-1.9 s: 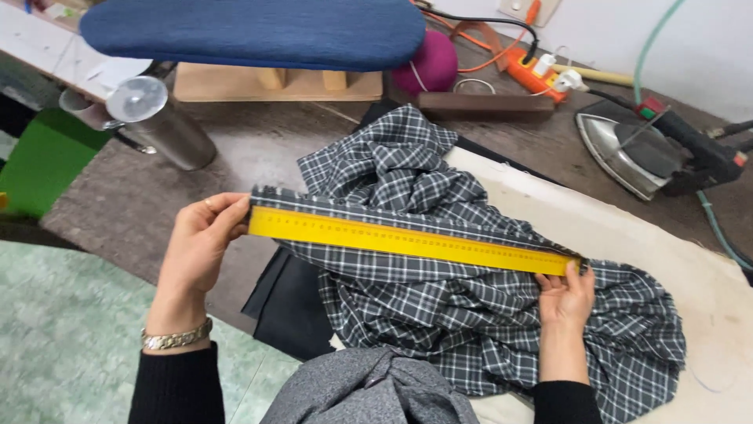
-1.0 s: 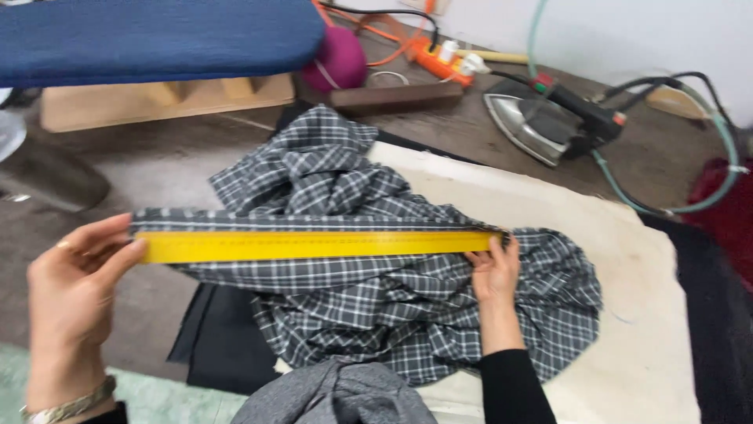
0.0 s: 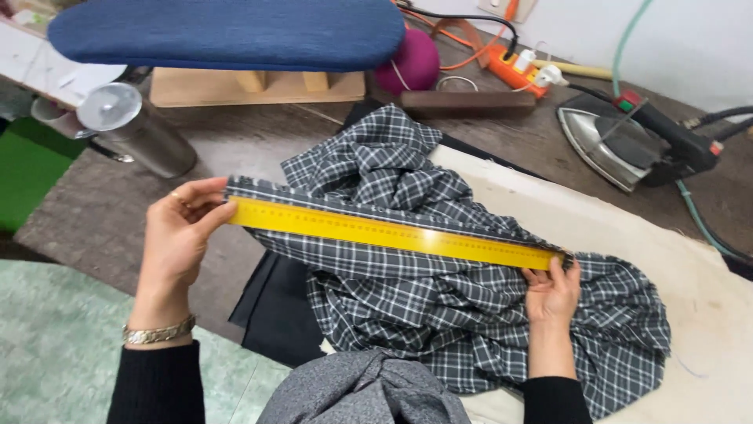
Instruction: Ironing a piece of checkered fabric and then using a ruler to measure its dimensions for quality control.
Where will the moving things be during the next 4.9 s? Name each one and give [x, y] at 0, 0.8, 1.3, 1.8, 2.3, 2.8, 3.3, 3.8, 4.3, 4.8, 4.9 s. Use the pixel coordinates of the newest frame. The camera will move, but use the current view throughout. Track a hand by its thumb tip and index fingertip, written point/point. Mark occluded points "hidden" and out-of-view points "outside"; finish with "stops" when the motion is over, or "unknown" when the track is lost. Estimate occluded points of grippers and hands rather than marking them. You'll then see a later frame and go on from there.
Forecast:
yellow ruler: [398, 237] [398, 238] [394, 238] [396, 239] [397, 240] [397, 239] [401, 240] [400, 240] [393, 239] [388, 242] [381, 206]
left hand: [238, 206]/[227, 181] [241, 209]/[228, 182] [233, 209]/[228, 188] [234, 210]/[229, 189] [234, 209]/[230, 190] [235, 210]/[231, 190] [241, 210]/[231, 186] [240, 211]/[231, 187] [244, 212]/[237, 179] [315, 251]/[317, 216] [297, 240]/[293, 205]
right hand: [554, 261]/[575, 259] [555, 261]/[567, 258] [552, 260]/[564, 256] [553, 260]/[567, 255] [554, 260]/[571, 255] [553, 260]/[567, 256] [556, 261]/[566, 257] [555, 261]/[564, 257] [552, 260]/[566, 258] [566, 261]/[566, 260] [570, 260]/[571, 261]

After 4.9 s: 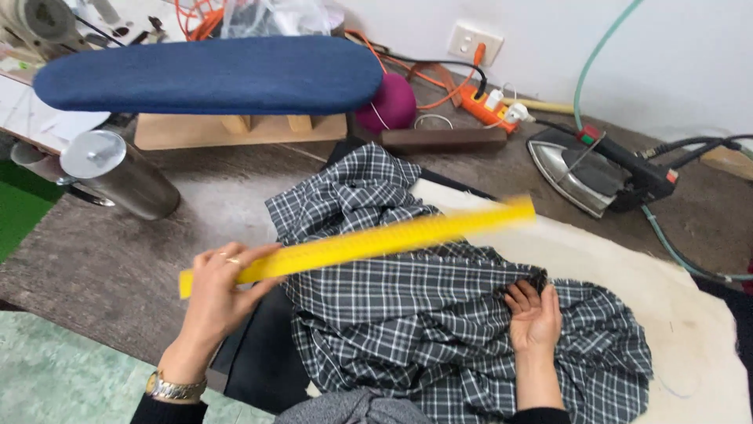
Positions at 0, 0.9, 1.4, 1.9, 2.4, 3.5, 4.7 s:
yellow ruler: [362, 245] [208, 224] [185, 237] [199, 210] stops
gray and white checkered fabric: [426, 304] [420, 301] [421, 301] [412, 297] [427, 300] [465, 305] [480, 310]
left hand: [281, 281]/[276, 247] [170, 265]/[152, 249] [138, 296]/[116, 278] [178, 253]/[151, 234] [330, 275]/[329, 241] [416, 276]/[415, 248] [353, 251]/[364, 242]
right hand: [548, 288]/[550, 287] [536, 290]/[538, 286] [539, 292]/[541, 289] [529, 293]/[536, 283] [535, 318]/[541, 299] [669, 320]/[659, 314] [637, 340]/[644, 314]

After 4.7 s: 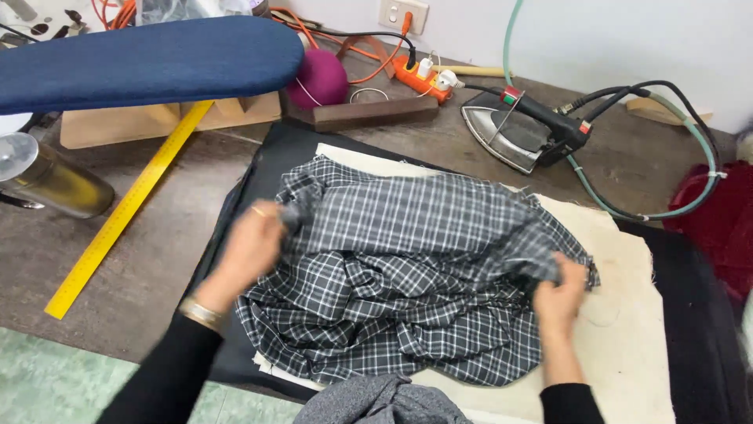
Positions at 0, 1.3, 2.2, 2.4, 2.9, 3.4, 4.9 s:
left hand: [276, 221]/[287, 213] [309, 261]/[312, 237] stops
right hand: [553, 277]/[557, 253] [511, 290]/[524, 270] stops

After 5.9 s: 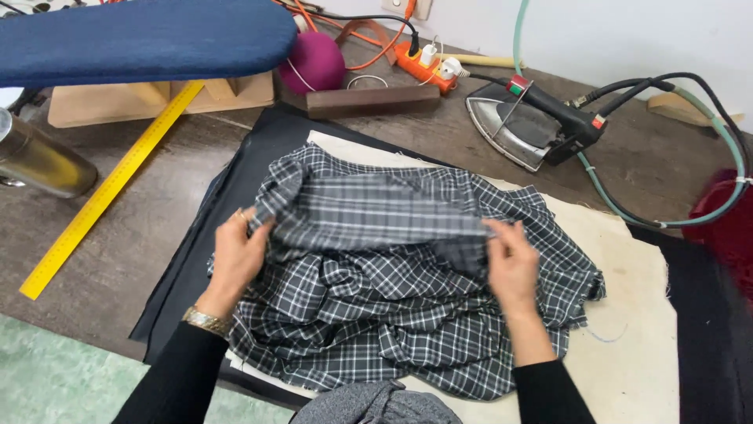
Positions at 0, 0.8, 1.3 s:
left hand: [272, 227]/[275, 228] [370, 278]/[349, 291] [374, 274]/[344, 284]
right hand: [495, 241]/[486, 224] [560, 295]/[551, 293] [561, 296]/[552, 302]

